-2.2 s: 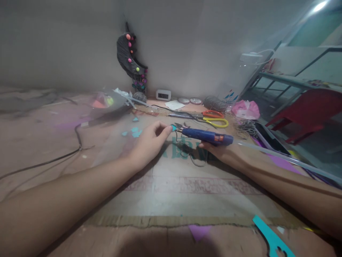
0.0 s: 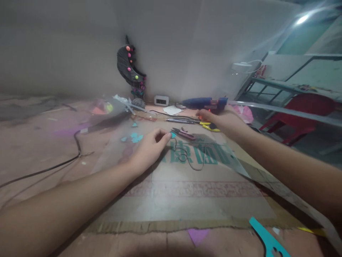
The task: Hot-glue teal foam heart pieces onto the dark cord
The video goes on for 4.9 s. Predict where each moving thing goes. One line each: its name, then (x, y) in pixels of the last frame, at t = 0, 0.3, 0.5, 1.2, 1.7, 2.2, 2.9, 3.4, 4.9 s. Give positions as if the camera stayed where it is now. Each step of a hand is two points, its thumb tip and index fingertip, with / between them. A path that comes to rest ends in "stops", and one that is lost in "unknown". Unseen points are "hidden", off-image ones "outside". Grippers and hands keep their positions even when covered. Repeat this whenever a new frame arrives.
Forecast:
blue hot glue gun: (206, 104) (191, 102) (186, 101) (187, 105) stops
teal foam heart piece: (173, 136) (174, 136) (174, 137) (174, 137) (174, 137) (175, 139) (176, 141) (177, 142) (179, 143)
left hand: (171, 133)/(169, 140) (172, 134)/(170, 141) (172, 134)/(170, 141) (172, 135)/(169, 141) (173, 135)/(169, 142) (174, 138)/(171, 145) (175, 139)/(171, 146) (176, 140)/(173, 147) (178, 142)/(175, 148)

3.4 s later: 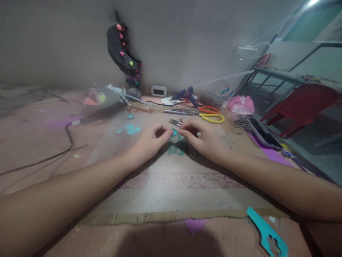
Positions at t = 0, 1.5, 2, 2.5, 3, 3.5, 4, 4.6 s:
teal foam heart piece: (175, 133) (176, 134) (176, 134) (175, 132) (178, 134) (178, 134) (174, 131) (170, 126)
pink thread snips: (181, 125) (181, 125) (181, 125) (181, 125) (181, 125) (181, 125) (181, 125) (188, 110)
left hand: (174, 131)/(170, 139) (175, 133)/(172, 139) (175, 133)/(172, 139) (173, 130)/(170, 137) (176, 133)/(174, 140) (177, 133)/(176, 139) (173, 129)/(171, 135) (169, 124)/(167, 131)
right hand: (179, 131)/(181, 134) (177, 137)/(177, 137) (180, 132)/(180, 137) (188, 119)/(184, 127) (181, 132)/(183, 138) (180, 132)/(183, 137) (185, 126)/(182, 121) (194, 118)/(189, 114)

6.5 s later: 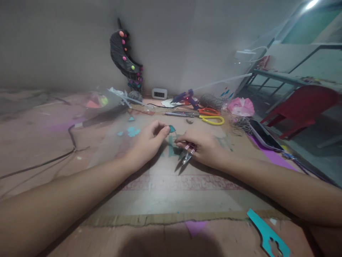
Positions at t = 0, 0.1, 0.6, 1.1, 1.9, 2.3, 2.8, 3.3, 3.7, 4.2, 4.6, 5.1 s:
teal foam heart piece: (172, 128) (172, 128) (170, 128) (170, 127) (172, 130) (172, 131) (172, 130) (174, 133) stops
thin dark cord: (180, 145) (180, 145) (188, 150) stops
pink thread snips: (188, 154) (188, 154) (192, 111) (186, 127) (185, 130) (185, 131) (188, 123) (183, 129) stops
right hand: (179, 144)/(176, 145) (178, 144)/(176, 145) (195, 117)/(187, 110) (187, 129)/(178, 119) (186, 130)/(178, 126) (187, 131)/(177, 127) (187, 126)/(181, 117) (180, 132)/(179, 135) (180, 134)/(180, 138) (179, 135)/(179, 140) (183, 127)/(179, 135) (179, 134)/(179, 138)

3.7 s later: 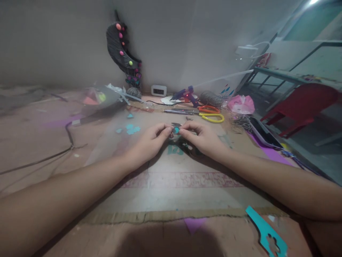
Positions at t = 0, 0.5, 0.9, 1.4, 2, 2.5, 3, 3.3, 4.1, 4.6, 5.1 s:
teal foam heart piece: (176, 130) (176, 132) (175, 131) (175, 132) (175, 131) (170, 127) stops
pink thread snips: (182, 126) (182, 126) (182, 126) (182, 126) (182, 126) (182, 126) (189, 121) (191, 124) (184, 129) stops
left hand: (174, 128)/(174, 136) (176, 133)/(174, 137) (174, 131)/(171, 136) (176, 132)/(171, 137) (175, 131)/(172, 137) (170, 125)/(167, 132) stops
right hand: (179, 131)/(179, 135) (178, 132)/(179, 137) (183, 124)/(178, 132) (179, 131)/(179, 135) (177, 133)/(178, 135) (191, 115)/(188, 117) (189, 123)/(182, 118) (188, 126)/(180, 117) (183, 132)/(178, 126) stops

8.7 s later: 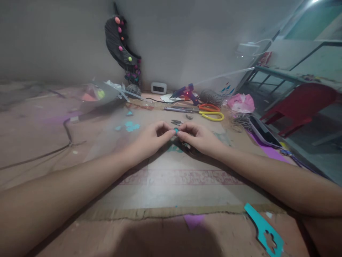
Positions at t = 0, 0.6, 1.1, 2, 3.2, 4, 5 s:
teal foam heart piece: (176, 131) (175, 129) (174, 128) (175, 129) (175, 130) (172, 125) (173, 126)
left hand: (176, 131)/(173, 136) (176, 129)/(171, 135) (175, 128)/(171, 134) (176, 129)/(171, 134) (175, 130)/(171, 135) (173, 125)/(168, 131) (174, 126)/(169, 133)
right hand: (176, 133)/(178, 136) (181, 124)/(178, 132) (180, 125)/(182, 132) (180, 126)/(179, 131) (179, 128)/(183, 140) (183, 126)/(185, 122) (182, 125)/(182, 127)

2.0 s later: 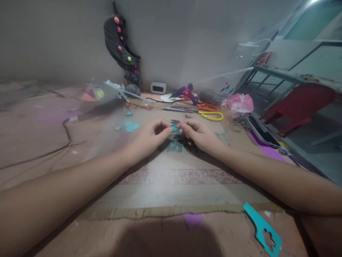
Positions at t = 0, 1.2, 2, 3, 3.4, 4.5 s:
right hand: (180, 126)/(178, 131) (179, 128)/(183, 139) (183, 126)/(184, 122) (181, 124)/(181, 127) (186, 127)/(185, 139) (181, 124)/(182, 124)

